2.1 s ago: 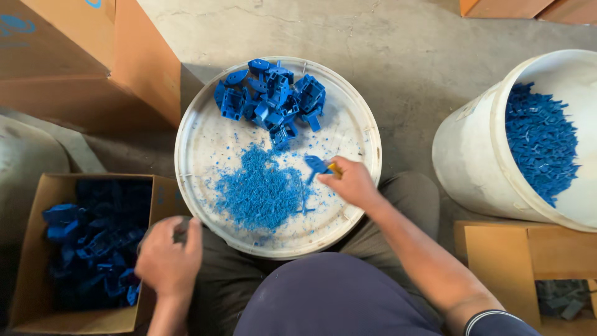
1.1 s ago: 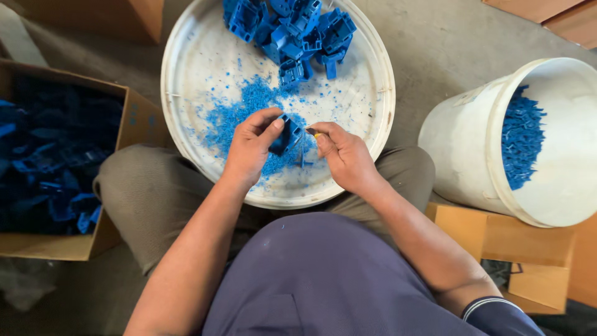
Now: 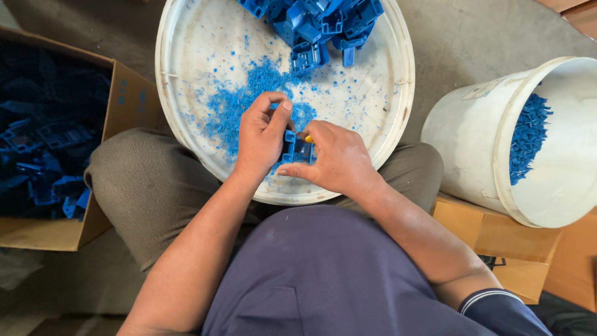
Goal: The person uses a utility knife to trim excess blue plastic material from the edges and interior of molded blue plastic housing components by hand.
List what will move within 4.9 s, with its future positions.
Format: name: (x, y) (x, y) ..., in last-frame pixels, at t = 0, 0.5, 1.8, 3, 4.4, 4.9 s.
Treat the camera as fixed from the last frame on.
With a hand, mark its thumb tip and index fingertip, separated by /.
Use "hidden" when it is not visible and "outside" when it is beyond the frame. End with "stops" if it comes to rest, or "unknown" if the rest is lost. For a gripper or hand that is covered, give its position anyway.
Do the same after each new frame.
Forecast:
yellow utility knife: (308, 138) (306, 147) (320, 129) (314, 141) (320, 132) (316, 133)
blue plastic housing: (295, 148) (291, 148) (296, 138) (298, 141) (297, 132) (297, 122)
left hand: (289, 103)/(290, 104) (290, 103)/(289, 104) (282, 103)/(297, 120) (287, 107)/(285, 133) (285, 103)/(283, 123) (289, 122)/(287, 119)
right hand: (280, 176)/(306, 138) (280, 174)/(309, 150) (291, 153)/(318, 134) (289, 158)/(320, 151) (295, 145)/(316, 136) (290, 145)/(317, 143)

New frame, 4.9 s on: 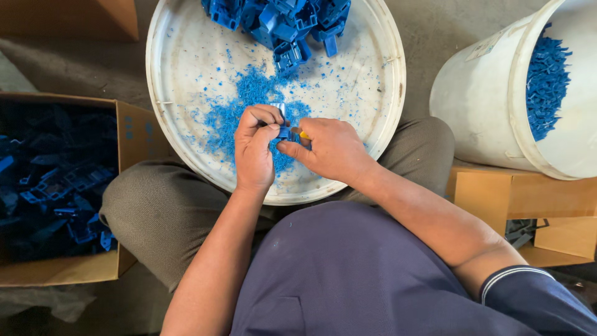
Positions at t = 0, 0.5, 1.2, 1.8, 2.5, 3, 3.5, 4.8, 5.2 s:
yellow utility knife: (303, 134) (301, 140) (298, 136) (296, 136) (297, 140) (296, 141) (295, 141) (294, 140) (297, 154)
blue plastic housing: (282, 128) (277, 126) (285, 144) (285, 144) (285, 144) (283, 141) (283, 144) (279, 138) (278, 138)
left hand: (274, 129)/(271, 127) (268, 118)/(269, 120) (270, 110)/(276, 130) (271, 110)/(274, 132) (272, 109)/(274, 133) (270, 108)/(272, 133) (268, 108)/(272, 131) (263, 105)/(268, 130) (257, 105)/(265, 125)
right hand: (280, 151)/(307, 144) (280, 152)/(303, 143) (276, 176)/(300, 138) (276, 181)/(296, 135) (279, 172)/(299, 140) (278, 171)/(301, 143) (276, 179)/(298, 143) (277, 173)/(298, 140) (277, 170)/(303, 157)

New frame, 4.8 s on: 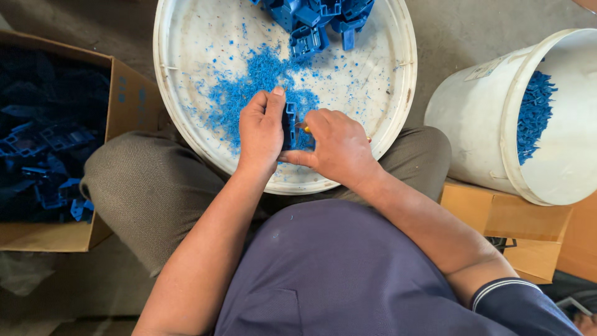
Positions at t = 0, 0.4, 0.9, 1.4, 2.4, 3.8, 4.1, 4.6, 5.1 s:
yellow utility knife: (306, 129) (306, 144) (315, 127) (312, 135) (325, 121) (309, 133) (316, 133) (327, 132) (316, 136)
blue plastic housing: (290, 126) (289, 125) (288, 116) (289, 114) (292, 133) (294, 129) (295, 127) (296, 133) (295, 126)
left hand: (279, 89)/(280, 116) (273, 88)/(278, 110) (262, 92)/(266, 89) (262, 91)/(270, 91) (283, 96)/(285, 111) (283, 90)/(284, 112) (282, 88)/(284, 113) (296, 96)/(291, 116) (289, 93)/(292, 104)
right hand: (284, 160)/(309, 130) (284, 157)/(311, 148) (291, 141)/(313, 134) (290, 138)/(315, 142) (302, 115)/(312, 114) (292, 152)/(308, 133) (293, 158)/(312, 134) (294, 165)/(316, 145) (293, 152)/(307, 138)

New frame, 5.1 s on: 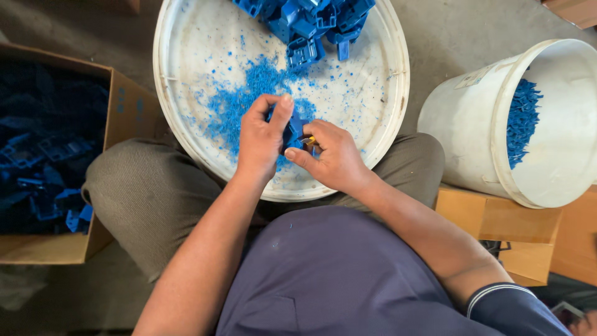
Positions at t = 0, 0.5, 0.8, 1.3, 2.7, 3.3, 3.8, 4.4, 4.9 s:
yellow utility knife: (312, 140) (310, 132) (308, 137) (308, 138) (305, 149) (303, 155) (323, 135) (319, 128) (312, 137)
blue plastic housing: (292, 131) (296, 143) (296, 145) (296, 147) (293, 147) (292, 144) (293, 134) (299, 138) (298, 142)
left hand: (286, 98)/(288, 110) (286, 104)/(286, 98) (290, 108)/(287, 103) (294, 111)/(289, 108) (294, 113)/(285, 112) (290, 110)/(282, 109) (280, 105)/(293, 118) (284, 108)/(286, 128) (285, 109)/(288, 134)
right hand: (289, 155)/(304, 142) (288, 163)/(305, 133) (282, 172)/(308, 141) (283, 172)/(309, 143) (281, 170)/(309, 154) (280, 167)/(308, 159) (303, 139)/(314, 140) (289, 167)/(315, 128) (284, 169)/(316, 142)

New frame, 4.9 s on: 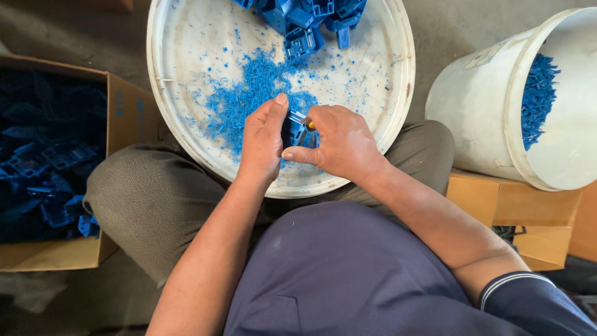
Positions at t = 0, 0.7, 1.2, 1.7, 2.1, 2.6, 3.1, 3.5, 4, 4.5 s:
yellow utility knife: (311, 125) (320, 121) (314, 121) (314, 129) (309, 123) (307, 122) (305, 131) (304, 132) (305, 134) (303, 138)
blue plastic housing: (297, 132) (287, 117) (293, 111) (286, 117) (295, 131) (292, 130) (292, 130) (290, 130) stops
left hand: (280, 98)/(285, 125) (275, 96)/(281, 105) (287, 114)/(282, 113) (276, 92)/(280, 109) (282, 94)/(282, 117) (282, 92)/(281, 116) (283, 92)/(281, 117) (282, 93)/(281, 117) (279, 91)/(278, 116) (278, 91)/(277, 116)
right hand: (284, 161)/(315, 130) (295, 136)/(316, 133) (290, 134)/(316, 130) (292, 146)/(311, 133) (285, 164)/(306, 126) (284, 167)/(305, 123) (286, 160)/(306, 131) (285, 160)/(306, 133) (283, 159)/(304, 137) (282, 159)/(305, 139)

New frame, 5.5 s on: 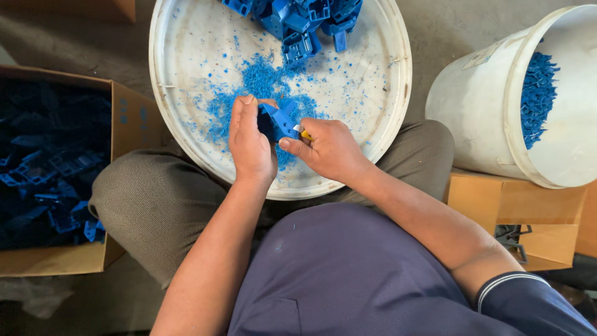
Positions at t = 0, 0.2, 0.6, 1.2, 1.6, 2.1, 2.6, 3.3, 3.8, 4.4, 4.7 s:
yellow utility knife: (305, 134) (305, 139) (319, 118) (316, 128) (308, 138) (303, 137) (302, 137) (314, 131) (309, 140) (311, 156) (312, 130)
blue plastic housing: (277, 123) (277, 123) (283, 127) (284, 135) (285, 131) (285, 129) (286, 131) (285, 129) (283, 131) (281, 130) (279, 118)
left hand: (247, 100)/(258, 105) (247, 99)/(259, 107) (256, 95)/(265, 104) (269, 99)/(273, 113) (265, 95)/(267, 114) (268, 95)/(269, 114) (271, 96)/(270, 117) (268, 100)/(272, 106) (251, 96)/(271, 116) (245, 97)/(268, 112) (276, 101)/(274, 96)
right hand: (281, 146)/(308, 144) (282, 144)/(310, 146) (303, 115)/(308, 115) (293, 127)/(303, 124) (289, 158)/(301, 137) (283, 157)/(299, 135) (284, 158)/(299, 136) (288, 154)/(307, 136) (289, 160)/(307, 141) (290, 166)/(312, 160) (293, 140)/(304, 136)

